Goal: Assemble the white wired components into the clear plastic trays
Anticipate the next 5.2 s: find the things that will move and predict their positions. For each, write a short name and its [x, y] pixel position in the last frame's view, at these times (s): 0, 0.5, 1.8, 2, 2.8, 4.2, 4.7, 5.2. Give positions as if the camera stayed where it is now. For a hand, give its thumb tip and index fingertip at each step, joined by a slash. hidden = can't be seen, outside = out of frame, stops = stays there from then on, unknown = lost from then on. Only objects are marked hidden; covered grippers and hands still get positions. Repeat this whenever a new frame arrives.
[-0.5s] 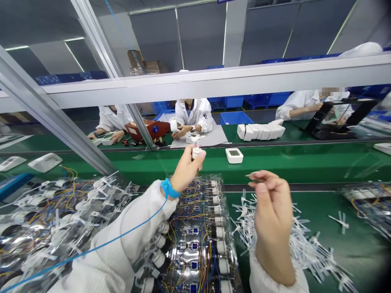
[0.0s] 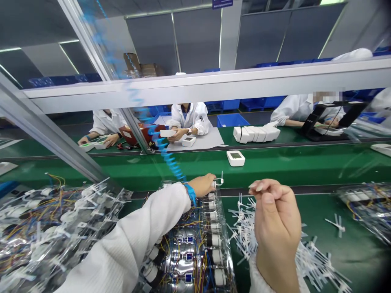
white wired component with blue sensor: hidden hidden hidden hidden [126, 210] [126, 210] [108, 209] [100, 212]
left hand: [215, 189]/[216, 179] [213, 190]/[211, 182] [153, 184]/[151, 180] [156, 199]/[155, 195] [98, 178]/[102, 182] [82, 183]/[94, 187] [70, 187]/[82, 190] [112, 274]/[122, 284]
right hand: [265, 192]/[269, 199] [255, 189]/[260, 195] [248, 231]/[255, 250] unknown

